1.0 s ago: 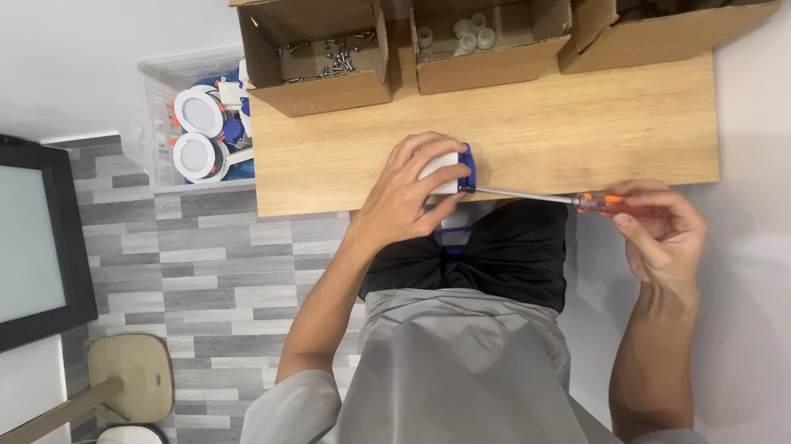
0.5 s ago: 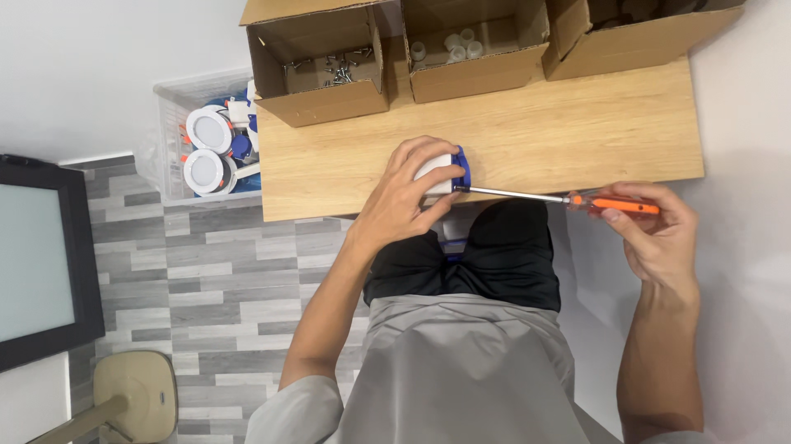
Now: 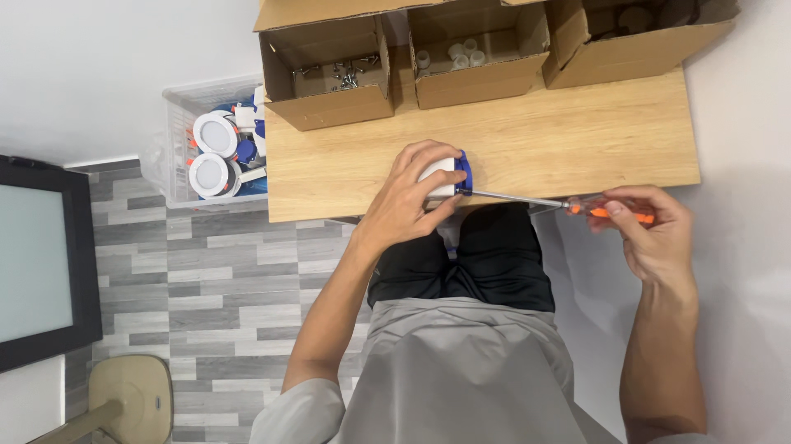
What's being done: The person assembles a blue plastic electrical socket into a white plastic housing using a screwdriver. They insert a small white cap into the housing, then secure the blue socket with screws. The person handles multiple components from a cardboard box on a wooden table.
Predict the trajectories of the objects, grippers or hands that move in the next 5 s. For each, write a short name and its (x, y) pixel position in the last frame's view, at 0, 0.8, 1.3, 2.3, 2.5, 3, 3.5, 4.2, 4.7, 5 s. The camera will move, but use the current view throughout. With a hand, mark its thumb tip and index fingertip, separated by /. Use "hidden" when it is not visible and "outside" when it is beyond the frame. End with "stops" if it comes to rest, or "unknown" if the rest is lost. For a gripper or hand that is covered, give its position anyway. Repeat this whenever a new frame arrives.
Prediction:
orange-handled screwdriver: (567, 205) (568, 198) (569, 202) (570, 198) (571, 195) (576, 197) (578, 197) (582, 125) (566, 124) (558, 128)
blue plastic socket: (465, 174) (462, 175) (461, 174) (462, 176) (462, 176) (460, 177) (458, 177) (462, 173) (465, 177) (471, 157)
left hand: (460, 195)/(463, 180) (458, 193)/(460, 179) (453, 192)/(458, 181) (455, 194)/(459, 182) (452, 193)/(458, 184) (454, 193)/(456, 184) (469, 199)/(461, 186) (368, 40)/(314, 72) (469, 203)/(467, 158) (486, 194)/(485, 131)
right hand: (610, 204)/(610, 197) (602, 215)/(622, 199) (609, 206)/(613, 201) (624, 179)/(605, 187) (615, 198)/(619, 188) (616, 214)/(629, 221) (617, 213)/(633, 220) (615, 146)/(629, 146) (592, 142)/(600, 135) (584, 146)/(591, 140)

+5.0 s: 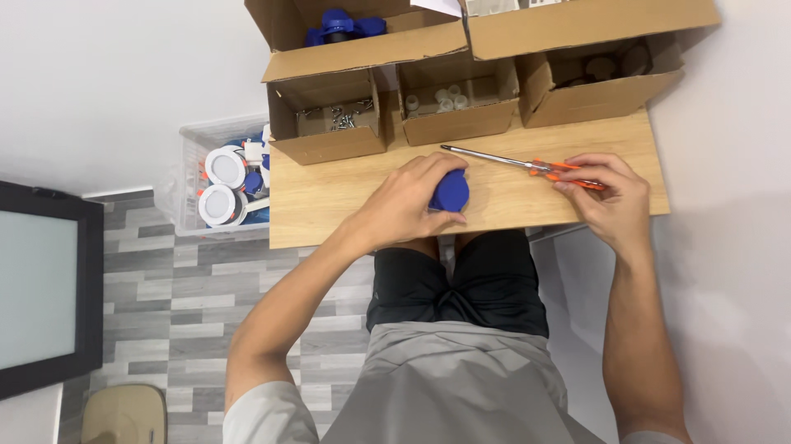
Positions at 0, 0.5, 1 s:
orange-handled screwdriver: (531, 165) (528, 166) (510, 191)
blue plastic socket: (451, 191) (438, 192) (467, 188)
right hand: (557, 181)/(563, 176) (548, 181)/(560, 161) (513, 163)/(504, 138)

